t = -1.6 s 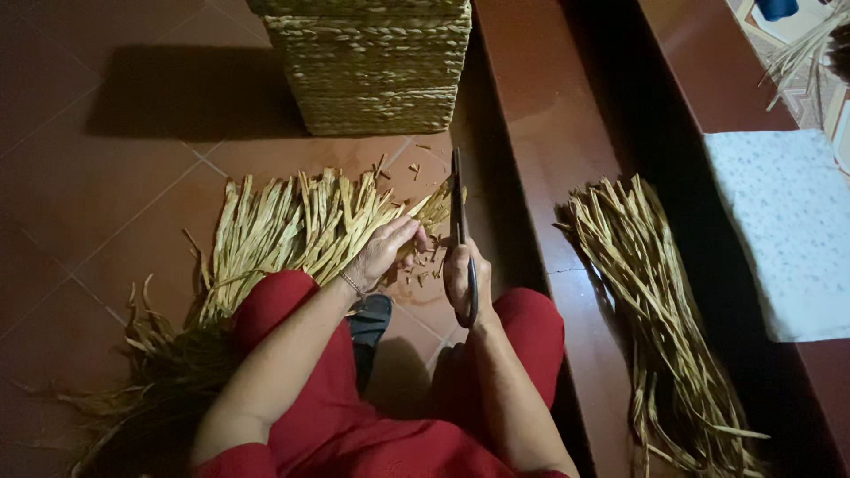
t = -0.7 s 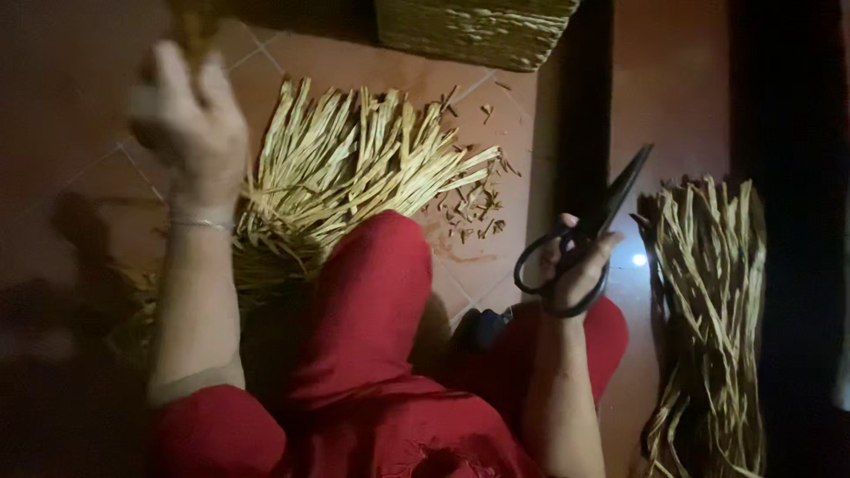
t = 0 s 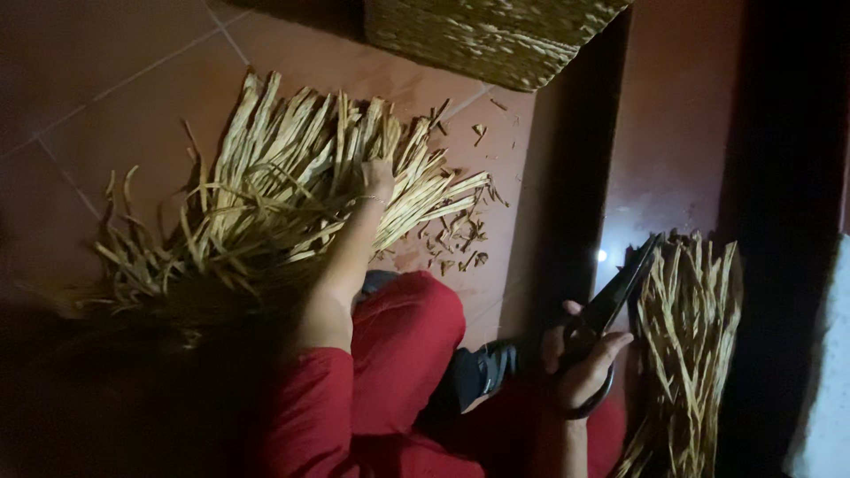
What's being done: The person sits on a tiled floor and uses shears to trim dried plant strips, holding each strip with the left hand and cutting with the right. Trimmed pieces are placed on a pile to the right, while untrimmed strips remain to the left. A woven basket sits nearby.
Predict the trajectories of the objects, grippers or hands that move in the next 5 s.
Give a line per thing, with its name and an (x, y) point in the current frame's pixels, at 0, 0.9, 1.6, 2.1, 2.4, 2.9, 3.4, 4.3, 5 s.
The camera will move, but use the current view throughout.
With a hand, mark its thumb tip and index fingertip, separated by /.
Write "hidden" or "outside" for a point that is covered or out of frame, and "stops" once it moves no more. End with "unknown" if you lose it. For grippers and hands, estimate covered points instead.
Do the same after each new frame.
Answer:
black metal shears: (602, 316) (559, 322) (564, 334) (547, 343) (546, 339) (538, 341) (537, 335) (532, 326) (526, 347)
bunch of dried plant strips: (379, 157) (505, 232) (505, 254) (505, 256) (504, 256) (500, 251) (497, 252) (494, 261) (481, 252)
left hand: (394, 155)/(384, 165) (510, 254)/(503, 246) (512, 283)/(508, 269) (521, 278)/(517, 270) (519, 281)/(513, 276) (516, 275)/(505, 270) (509, 275)/(492, 275) (505, 286)/(492, 283) (494, 269)/(485, 267)
right hand: (632, 338)/(563, 305) (569, 339)/(543, 300) (566, 348)/(547, 312) (555, 367)/(527, 318) (551, 357)/(526, 319) (544, 359)/(510, 329) (553, 354)/(509, 327) (550, 341)/(502, 322) (546, 369)/(493, 330)

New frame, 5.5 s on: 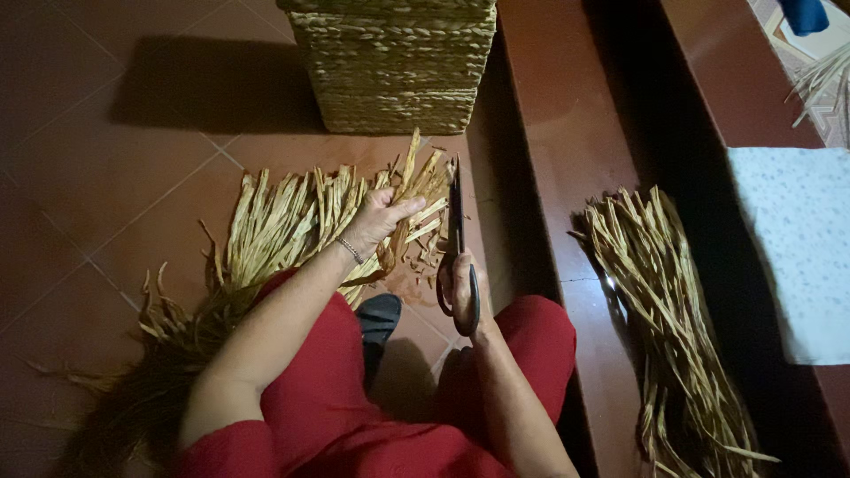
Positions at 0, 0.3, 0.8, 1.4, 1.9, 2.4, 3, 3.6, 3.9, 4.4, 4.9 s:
black metal shears: (458, 247) (457, 247) (456, 248) (458, 247) (454, 246) (482, 241) (452, 240) (515, 234) (523, 243) (554, 245) (593, 254)
bunch of dried plant strips: (409, 194) (409, 195) (412, 197) (415, 202) (416, 209) (388, 166) (380, 142) (468, 227) (475, 234) (468, 247) (483, 262)
left hand: (423, 202)/(417, 208) (421, 204)/(420, 207) (425, 207)/(423, 211) (429, 214)/(420, 223) (430, 220)/(423, 227) (395, 172)/(394, 179) (394, 141)/(396, 153) (500, 239)/(496, 203) (505, 256)/(502, 207) (482, 279)/(479, 272) (359, 240)/(380, 239)
right hand: (467, 253)/(439, 251) (467, 252)/(438, 249) (468, 255)/(441, 269) (471, 252)/(442, 258) (472, 248)/(434, 254) (474, 233)/(458, 235) (427, 248)/(436, 242) (481, 242)/(491, 237) (493, 246)/(506, 235) (514, 241)/(527, 232) (548, 260)/(559, 257)

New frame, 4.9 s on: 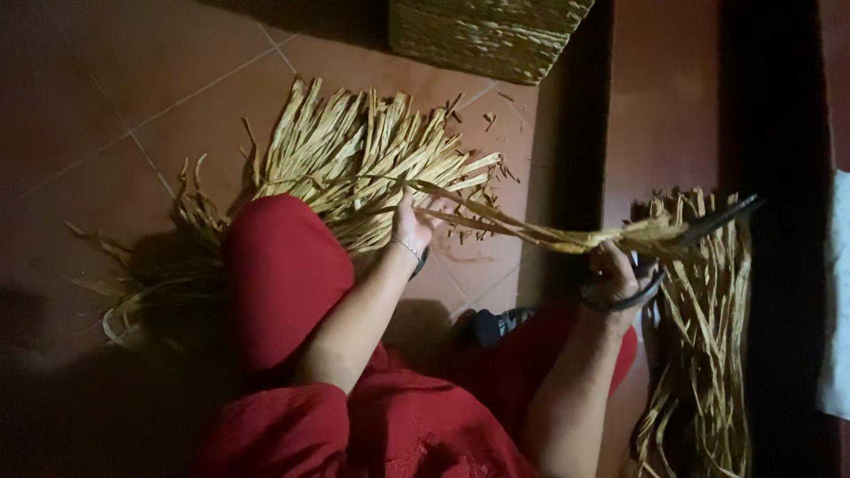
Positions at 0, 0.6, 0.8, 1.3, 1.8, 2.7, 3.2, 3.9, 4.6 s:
black metal shears: (660, 254) (734, 334) (741, 336) (646, 279) (593, 251) (603, 255) (615, 265) (583, 245) (603, 253)
bunch of dried plant strips: (531, 232) (565, 228) (553, 210) (481, 211) (531, 163) (528, 171) (515, 174) (509, 167) (492, 156)
left hand: (405, 179)/(425, 182) (382, 96)/(407, 97) (411, 49)/(430, 52) (511, 87)/(512, 85) (554, 174)/(558, 173) (539, 188)/(542, 188) (545, 155)/(554, 161) (514, 153)/(514, 172) (482, 146)/(474, 160)
right hand: (607, 248)/(620, 247) (700, 289)/(739, 289) (690, 295)/(724, 296) (614, 272)/(634, 269) (608, 271)/(572, 232) (614, 271)/(587, 236) (634, 272)/(592, 251) (628, 263)/(559, 221) (617, 263)/(586, 235)

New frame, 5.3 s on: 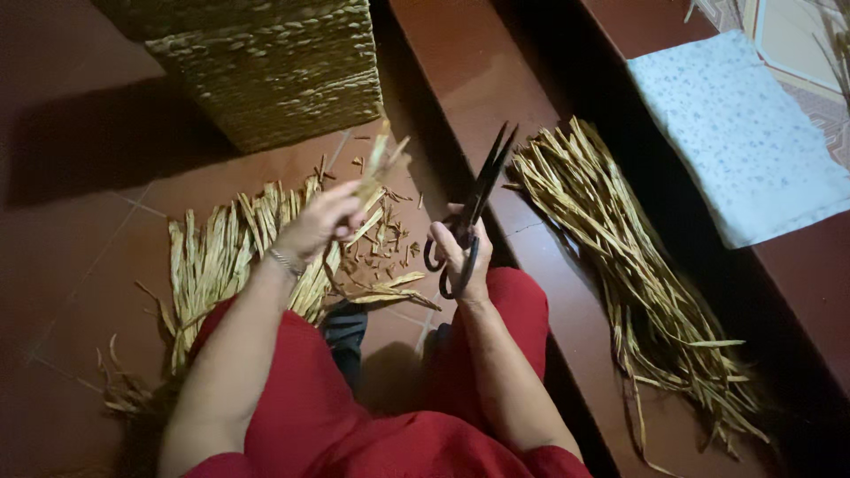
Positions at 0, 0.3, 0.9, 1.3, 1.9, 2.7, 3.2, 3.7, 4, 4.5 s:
black metal shears: (469, 219) (456, 214) (617, 221) (811, 314) (785, 428) (791, 477) (685, 301) (665, 325) (664, 328) (547, 249)
bunch of dried plant strips: (356, 199) (418, 221) (523, 222) (617, 246) (689, 353) hidden hidden hidden hidden hidden
bunch of thick dried plant strips: hidden hidden hidden hidden hidden hidden hidden hidden (253, 236) (272, 243)
left hand: (360, 201)/(375, 186) (408, 232)/(420, 207) (397, 266)/(398, 259) (435, 202)/(436, 196) (508, 252)/(511, 232) (307, 243)/(310, 242) (259, 275)/(248, 267) (271, 278)/(245, 260) (259, 261)/(249, 253) (269, 267)/(261, 265)
right hand: (438, 226)/(448, 211) (423, 226)/(435, 211) (578, 211)/(578, 204) (778, 281)/(768, 276) (757, 387)/(787, 401) (845, 432)/(827, 431) (714, 278)/(723, 281) (695, 284)/(714, 284) (709, 292)/(735, 287) (534, 256)/(534, 230)

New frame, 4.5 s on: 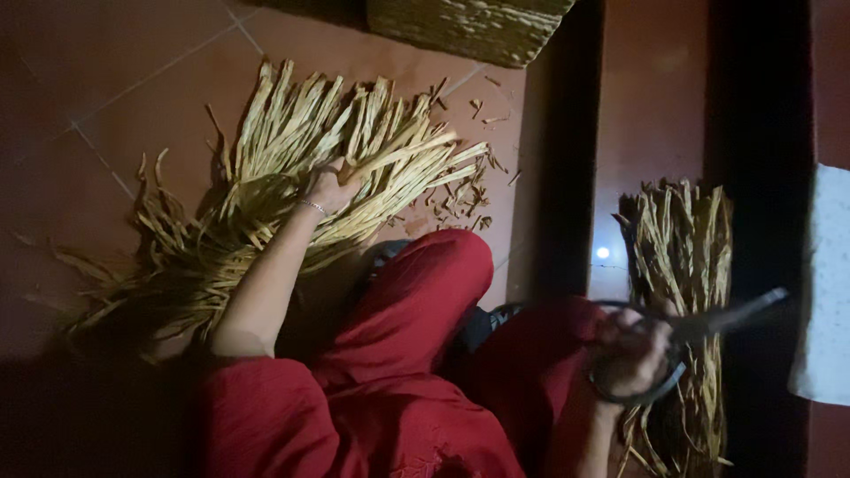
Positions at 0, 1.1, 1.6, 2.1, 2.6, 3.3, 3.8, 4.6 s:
black metal shears: (671, 335) (523, 260) (592, 261) (615, 253) (606, 247) (590, 248) (578, 243) (593, 257)
bunch of thick dried plant strips: (375, 157) (379, 102) (563, 124) (550, 229) (555, 236) (545, 184) stops
left hand: (361, 179)/(351, 171) (360, 126)/(351, 106) (541, 135)/(540, 134) (535, 242)/(531, 240) (546, 251)/(541, 233) (549, 197)/(540, 195) (548, 200)/(540, 194) (545, 198)/(543, 177)
right hand: (655, 334)/(666, 308) (514, 253)/(511, 247) (571, 248)/(592, 238) (579, 245)/(594, 229) (565, 244)/(586, 231) (596, 256)/(573, 236) (573, 255)/(567, 234) (595, 269)/(571, 245)

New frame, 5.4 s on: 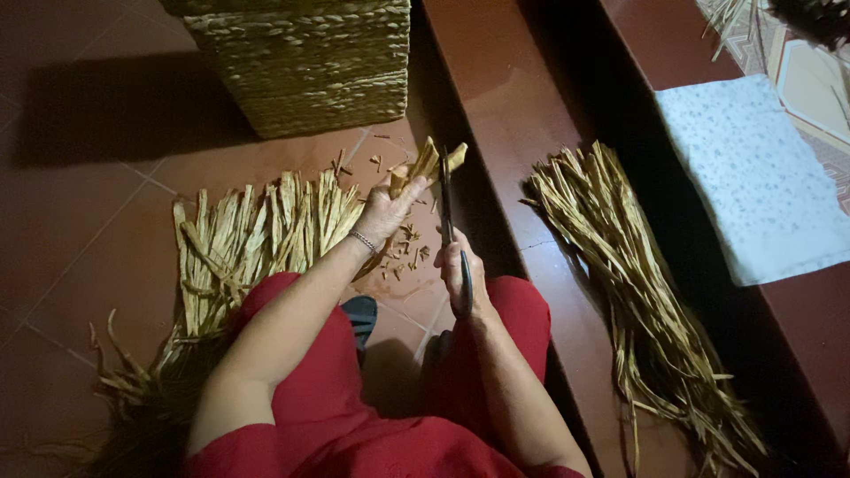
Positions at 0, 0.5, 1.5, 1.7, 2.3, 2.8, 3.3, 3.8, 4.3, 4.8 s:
black metal shears: (450, 232) (451, 232) (487, 229) (498, 228) (504, 230) (454, 232) (458, 229) (482, 230) (494, 226) (508, 229)
bunch of thick dried plant strips: (414, 175) (421, 191) (448, 216) (447, 219) (432, 213) (411, 189) (415, 190) (420, 200) (444, 221) (443, 230)
left hand: (424, 181)/(423, 183) (427, 198)/(428, 197) (441, 245)/(442, 201) (451, 253)/(446, 205) (442, 228)/(441, 227) (421, 195)/(420, 193) (427, 201)/(424, 203) (432, 210)/(431, 217) (435, 234)/(446, 227) (442, 239)/(439, 238)
right hand: (454, 245)/(443, 228) (455, 240)/(450, 222) (450, 234)/(472, 218) (462, 233)/(483, 216) (482, 224)/(494, 212) (459, 237)/(443, 228) (458, 237)/(445, 232) (476, 226)/(465, 248) (462, 228)/(483, 209) (473, 230)/(499, 208)

